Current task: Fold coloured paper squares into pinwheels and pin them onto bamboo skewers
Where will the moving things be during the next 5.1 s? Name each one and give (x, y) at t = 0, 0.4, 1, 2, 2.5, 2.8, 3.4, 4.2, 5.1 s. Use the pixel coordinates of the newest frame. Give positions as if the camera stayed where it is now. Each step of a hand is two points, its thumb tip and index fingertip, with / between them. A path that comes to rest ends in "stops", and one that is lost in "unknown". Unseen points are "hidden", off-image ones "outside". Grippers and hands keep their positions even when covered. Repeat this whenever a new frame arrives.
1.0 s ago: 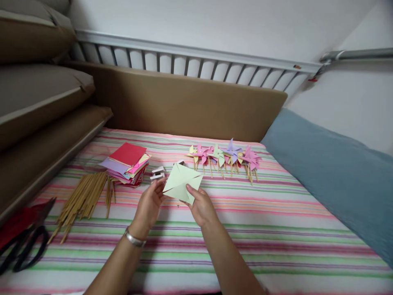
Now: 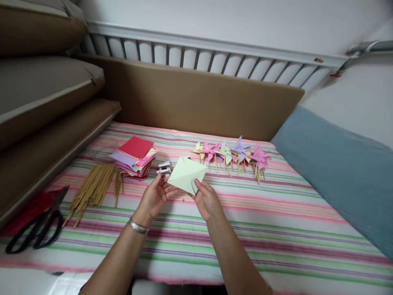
light green paper square (pinwheel): (187, 175) (190, 204) (175, 182) (170, 180) (172, 179) (173, 181) (173, 182) (179, 189) (167, 182)
left hand: (163, 174)/(170, 178) (168, 176)/(187, 189) (173, 182)/(174, 179) (170, 183)/(168, 182) (176, 184)/(175, 184) (179, 185)/(177, 183) (178, 185)/(179, 181) (181, 189)/(181, 182) (168, 183)/(167, 181)
right hand: (196, 180)/(194, 177) (198, 189)/(200, 196) (200, 182)/(198, 177) (174, 200)/(165, 197) (177, 192)/(174, 192) (180, 188)/(178, 189) (184, 185)/(183, 187) (189, 181)/(190, 175) (185, 196)/(178, 191)

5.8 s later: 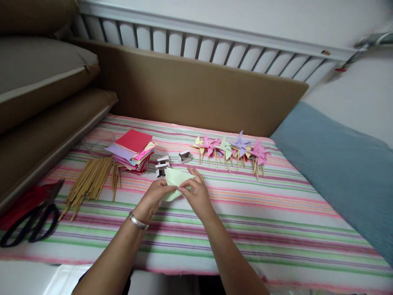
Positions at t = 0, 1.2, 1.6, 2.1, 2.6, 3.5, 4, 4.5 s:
light green paper square (pinwheel): (176, 182) (177, 183) (178, 184) (185, 195) (185, 192) (172, 178) (169, 178) (174, 182)
left hand: (180, 187)/(180, 185) (178, 188)/(180, 188) (179, 188)/(179, 187) (184, 200)/(184, 200) (183, 191)/(182, 188) (172, 178)/(171, 175) (169, 177)/(168, 175) (177, 183)/(177, 182)
right hand: (180, 187)/(180, 188) (181, 187)/(182, 187) (183, 186)/(186, 174) (184, 198)/(181, 175) (186, 192)/(183, 173) (188, 183)/(189, 168) (178, 190)/(173, 189) (179, 187)/(179, 188)

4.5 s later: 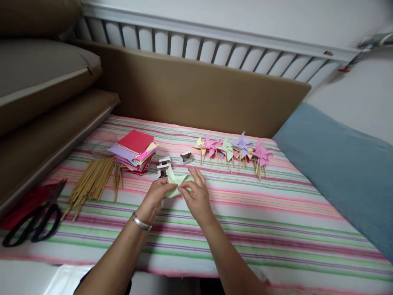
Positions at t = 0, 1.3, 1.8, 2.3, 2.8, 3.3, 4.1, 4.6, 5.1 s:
light green paper square (pinwheel): (176, 183) (184, 195) (188, 185) (177, 183) (168, 180) (177, 183) (177, 185) (167, 175) (168, 176)
left hand: (179, 184)/(179, 183) (183, 198)/(179, 199) (186, 187)/(187, 184) (178, 182)/(178, 179) (170, 178)/(168, 176) (182, 186)/(182, 184) (182, 187)/(183, 186) (169, 175)/(168, 173) (169, 176)/(168, 175)
right hand: (181, 188)/(180, 189) (185, 197)/(181, 178) (188, 185)/(190, 173) (187, 182)/(190, 172) (181, 192)/(175, 192) (183, 187)/(182, 188) (183, 188)/(182, 188) (189, 195)/(185, 194) (188, 193)/(183, 194)

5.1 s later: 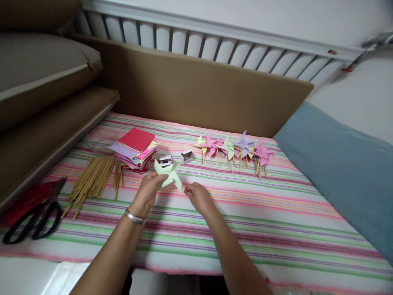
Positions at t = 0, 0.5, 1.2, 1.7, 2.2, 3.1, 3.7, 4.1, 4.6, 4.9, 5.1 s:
light green paper square (pinwheel): (170, 175) (169, 174) (175, 178) (181, 180) (181, 180) (183, 182) stops
left hand: (170, 175)/(170, 174) (170, 175)/(169, 173) (177, 178)/(176, 175) (186, 182)/(186, 178) (186, 183)/(186, 178) (187, 185)/(187, 180) stops
right hand: (189, 192)/(184, 193) (192, 191)/(187, 190) (192, 185)/(190, 185) (188, 185)/(186, 186) (188, 185)/(186, 185) (188, 186)/(186, 186) (188, 185)/(188, 185) stops

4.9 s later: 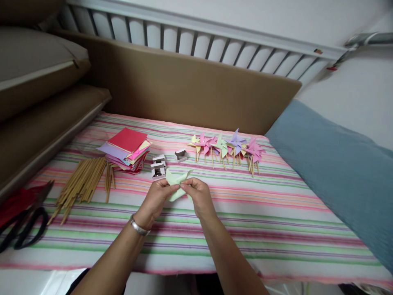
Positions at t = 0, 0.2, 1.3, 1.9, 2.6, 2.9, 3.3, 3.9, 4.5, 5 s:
light green paper square (pinwheel): (177, 183) (177, 183) (178, 183) (198, 209) (150, 240) (82, 175) (88, 164) (162, 179) (165, 187) (181, 192)
bamboo skewer: (114, 179) (114, 179) (114, 179) (114, 179) (113, 174) (156, 201) (170, 197) (203, 166) (198, 171) (184, 179)
left hand: (181, 185)/(182, 181) (181, 186)/(182, 181) (182, 186)/(183, 182) (194, 211)/(196, 210) (146, 250)/(154, 240) (86, 179)/(84, 171) (98, 167)/(94, 159) (164, 181)/(162, 179) (165, 188)/(166, 188) (178, 191)/(179, 192)
right hand: (181, 185)/(182, 185) (181, 185)/(182, 185) (183, 186)/(187, 171) unknown

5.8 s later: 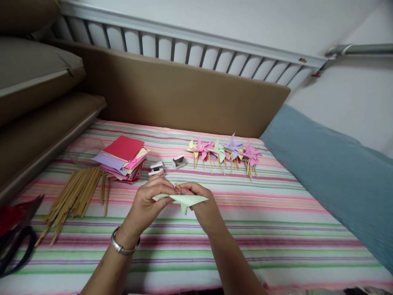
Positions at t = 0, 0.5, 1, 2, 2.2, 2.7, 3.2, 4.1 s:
light green paper square (pinwheel): (182, 201) (180, 199) (181, 199) (180, 197) (179, 196) (179, 196) (179, 197) (160, 181)
bamboo skewer: (178, 188) (178, 189) (175, 189) (172, 189) (176, 187) hidden hidden (169, 198)
left hand: (176, 197)/(180, 196) (174, 194)/(177, 194) (172, 194)/(177, 194) (173, 193)/(172, 194) (173, 192)/(172, 194) (173, 193)/(172, 195) (173, 193)/(171, 195) (160, 180)/(156, 172)
right hand: (181, 189)/(176, 190) (182, 192)/(176, 191) (182, 192)/(175, 191) (183, 194)/(174, 189) (182, 195)/(174, 189) (182, 194)/(173, 190) (181, 194)/(172, 189) (180, 198)/(177, 199)

